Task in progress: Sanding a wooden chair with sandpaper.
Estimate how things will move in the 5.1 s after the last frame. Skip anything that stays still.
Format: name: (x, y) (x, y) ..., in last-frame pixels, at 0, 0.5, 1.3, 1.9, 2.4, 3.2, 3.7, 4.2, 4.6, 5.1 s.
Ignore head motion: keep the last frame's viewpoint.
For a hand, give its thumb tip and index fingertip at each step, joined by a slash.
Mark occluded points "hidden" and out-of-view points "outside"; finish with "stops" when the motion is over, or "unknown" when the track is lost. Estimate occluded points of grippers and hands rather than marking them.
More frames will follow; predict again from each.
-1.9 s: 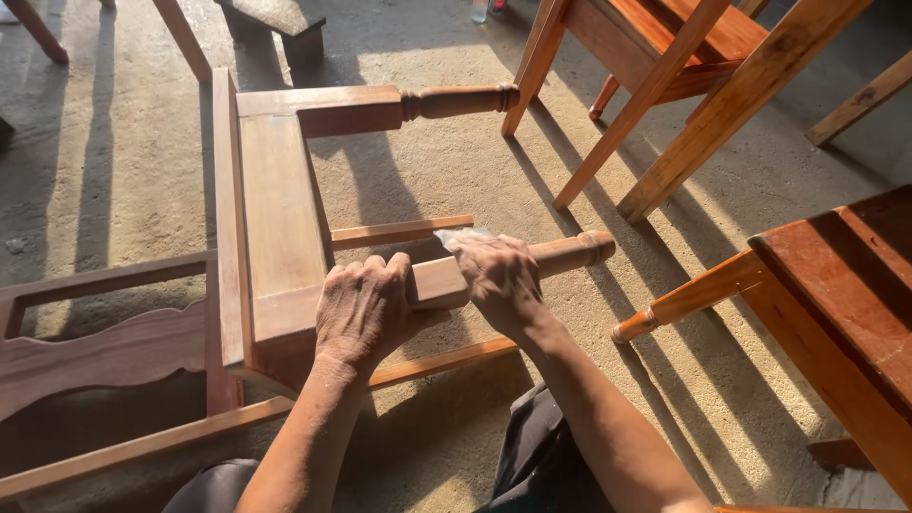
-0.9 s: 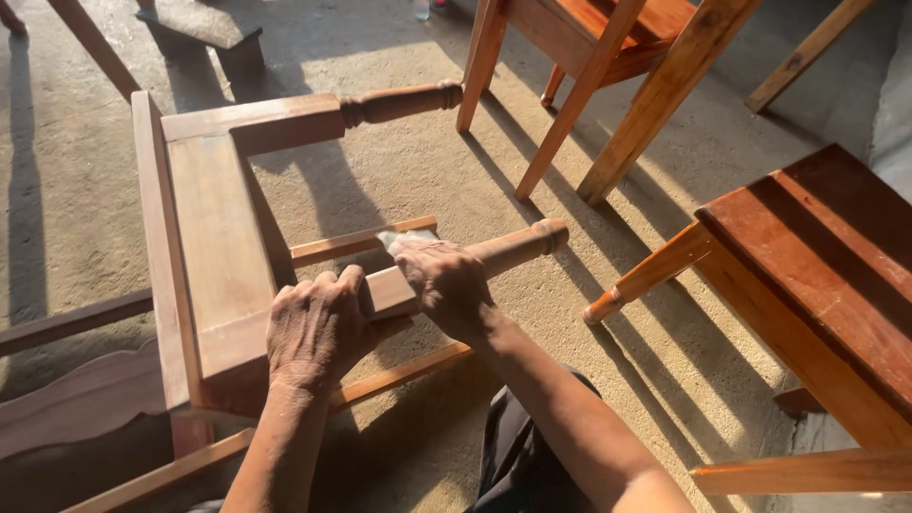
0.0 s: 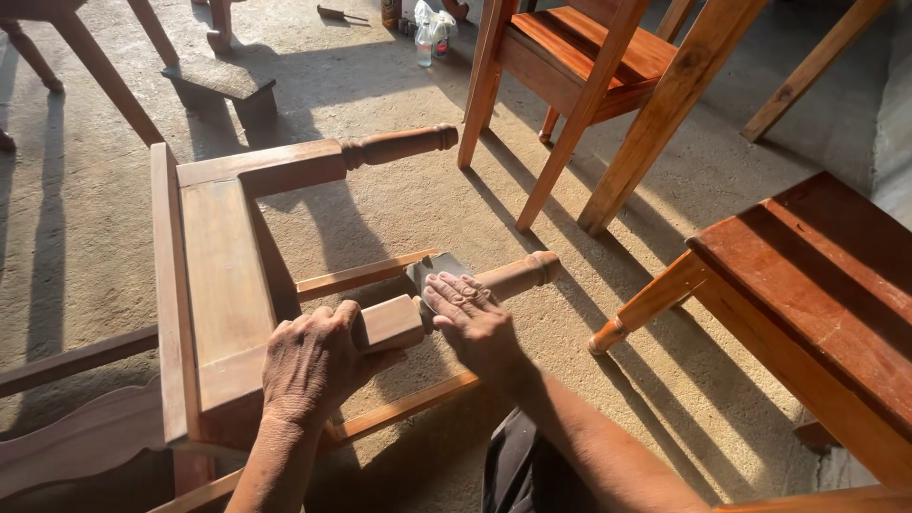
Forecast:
gray piece of sandpaper: (439, 272) (472, 262) (451, 260) (435, 258) (571, 254) (550, 228) (600, 283) (583, 385) (568, 383) (578, 369)
left hand: (408, 358)/(351, 320) (400, 357)/(345, 331) (395, 363)/(356, 326) (406, 339)/(378, 322) (437, 345)/(388, 328) (537, 299)/(490, 280) (578, 323)/(555, 315) (559, 362)/(562, 355) (512, 338)/(500, 324) (547, 286)/(522, 262)
right hand: (451, 306)/(442, 285) (474, 304)/(476, 272) unknown

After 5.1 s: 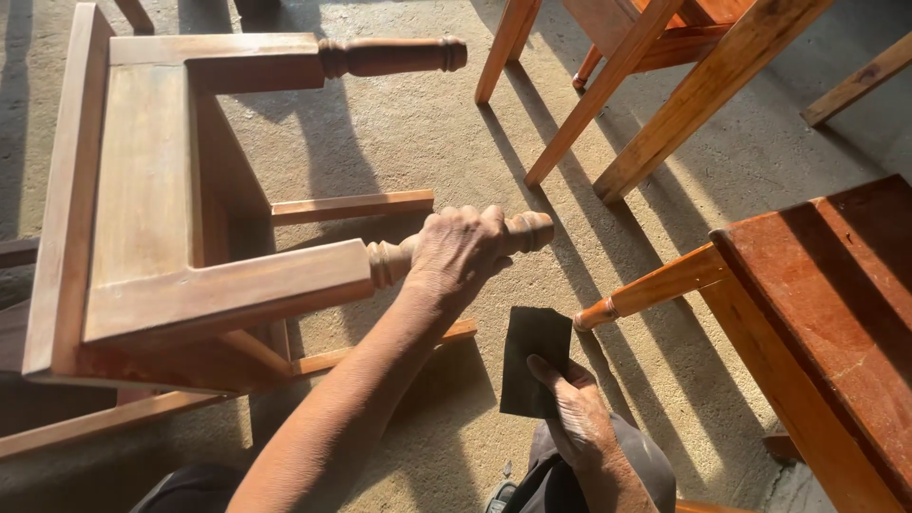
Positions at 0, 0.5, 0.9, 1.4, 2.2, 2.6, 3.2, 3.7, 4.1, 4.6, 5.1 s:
gray piece of sandpaper: (534, 359) (577, 348) (638, 235) (556, 214) (512, 185) (506, 193) (578, 249) (522, 204) (511, 196) (521, 211) (525, 197)
left hand: (512, 261)/(488, 228) (471, 261)/(485, 220) (386, 266)/(337, 243) (384, 264)/(330, 239) (400, 290)/(337, 282) (406, 292)/(341, 289) stops
right hand: (538, 361)/(532, 347) (580, 348)/(579, 331) (624, 232)/(624, 235) (552, 217)/(552, 229) (513, 199)/(531, 206) (510, 200)/(524, 206) (559, 243)/(572, 253) (509, 217)/(534, 212) (508, 213)/(529, 216) (519, 215)/(538, 230) (524, 210)/(534, 215)

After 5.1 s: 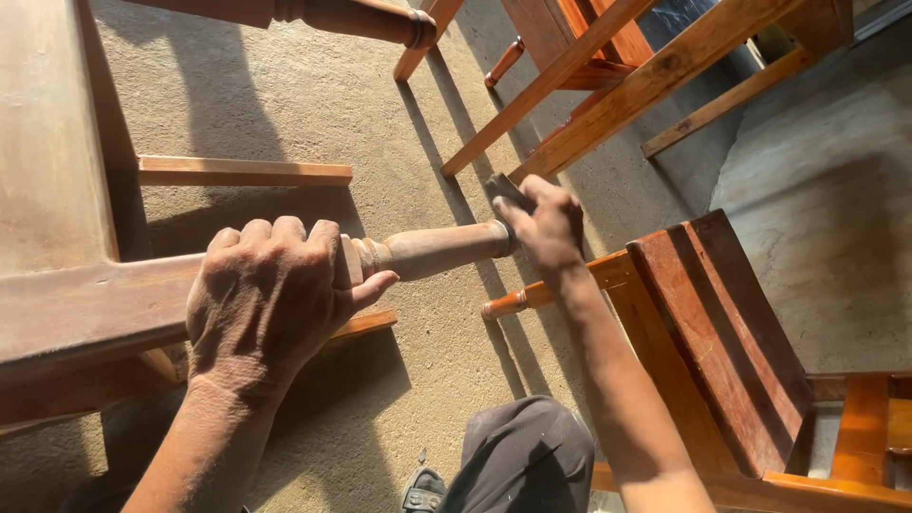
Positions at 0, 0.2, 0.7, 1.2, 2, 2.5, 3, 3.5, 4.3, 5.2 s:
gray piece of sandpaper: (506, 194) (516, 197) (507, 207) (505, 197) (528, 223) (510, 201) (526, 240) (499, 217) (497, 197) (466, 358)
left hand: (393, 280)/(310, 268) (392, 280)/(309, 271) (390, 279)/(314, 261) (392, 276)/(318, 251) (388, 277)/(314, 253) (389, 276)/(317, 251) (390, 277)/(314, 255) (391, 279)/(311, 259) (392, 275)/(312, 257) (444, 414)/(477, 355)
right hand: (503, 206)/(511, 213) (507, 209)/(520, 215) (505, 212)/(511, 225) (501, 208)/(503, 213) (516, 210)/(514, 214) (512, 205)/(513, 218) (525, 237)/(527, 257) (487, 212)/(506, 215) (493, 207)/(501, 217) (480, 351)/(461, 350)

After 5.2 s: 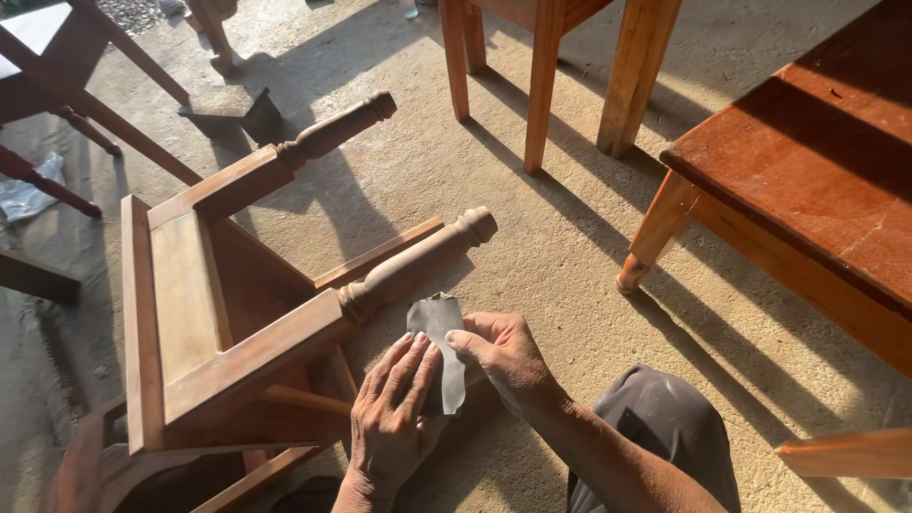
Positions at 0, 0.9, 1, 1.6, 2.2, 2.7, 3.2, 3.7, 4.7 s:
gray piece of sandpaper: (439, 346) (416, 230) (397, 249) (442, 209) (463, 205) (411, 224) (325, 268) (297, 305) (342, 278)
left hand: (445, 398)/(433, 342) (440, 259)/(432, 226) (417, 279)/(413, 244) (455, 240)/(446, 207) (468, 241)/(477, 209) (432, 260)/(437, 227) (359, 297)/(342, 262) (321, 340)/(304, 294) (358, 300)/(346, 278)
right hand: (452, 336)/(437, 341) (490, 172)/(470, 175) (491, 175)/(477, 173) (496, 188)/(451, 198) (494, 190)/(436, 198) (498, 191)/(456, 197) (486, 161)/(462, 174) (458, 188)/(447, 196) (459, 186)/(451, 198)

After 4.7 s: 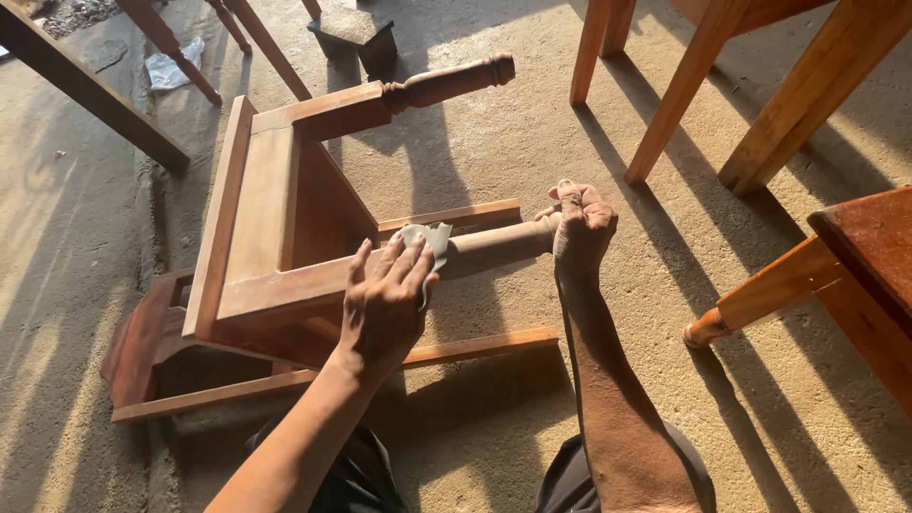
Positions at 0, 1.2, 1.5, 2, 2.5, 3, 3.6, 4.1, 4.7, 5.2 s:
gray piece of sandpaper: (425, 245) (394, 242) (378, 242) (367, 234) (345, 258) (379, 247) (393, 262) (403, 268) (406, 276) (408, 277)
left hand: (433, 271)/(428, 246) (363, 314)/(324, 264) (369, 298)/(324, 270) (372, 296)/(324, 273) (372, 305)/(330, 281) (352, 247)/(347, 273) (356, 272)/(354, 288) (358, 274)/(354, 289) stops
right hand: (567, 185)/(554, 195) (402, 246)/(393, 232) (385, 256)/(382, 241) (378, 241)/(385, 237) (363, 287)/(362, 268) (405, 258)/(392, 236) (407, 278)/(406, 260) (408, 280)/(409, 270) (412, 288)/(412, 273) (414, 292)/(412, 277)

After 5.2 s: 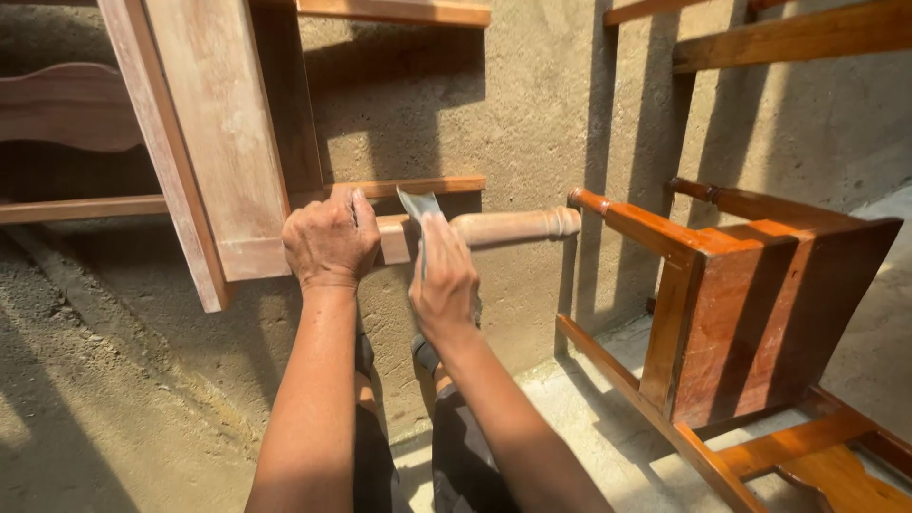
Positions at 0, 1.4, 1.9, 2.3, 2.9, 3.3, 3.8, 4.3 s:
gray piece of sandpaper: (420, 212) (427, 212) (424, 211) (419, 216) (445, 247) (427, 227) (461, 237) (513, 237)
left hand: (355, 200)/(350, 212) (351, 200)/(344, 210) (354, 204)/(347, 220) (352, 208)/(345, 226) (355, 209)/(348, 223) (358, 215)/(351, 230) (356, 218)/(350, 237) (359, 220)/(354, 237)
right hand: (428, 237)/(425, 212) (437, 232)/(432, 231) (432, 238)/(432, 215) (430, 236)/(429, 219) (481, 260)/(461, 244) (456, 253)/(442, 231) (484, 264)/(468, 243) (531, 254)/(520, 242)

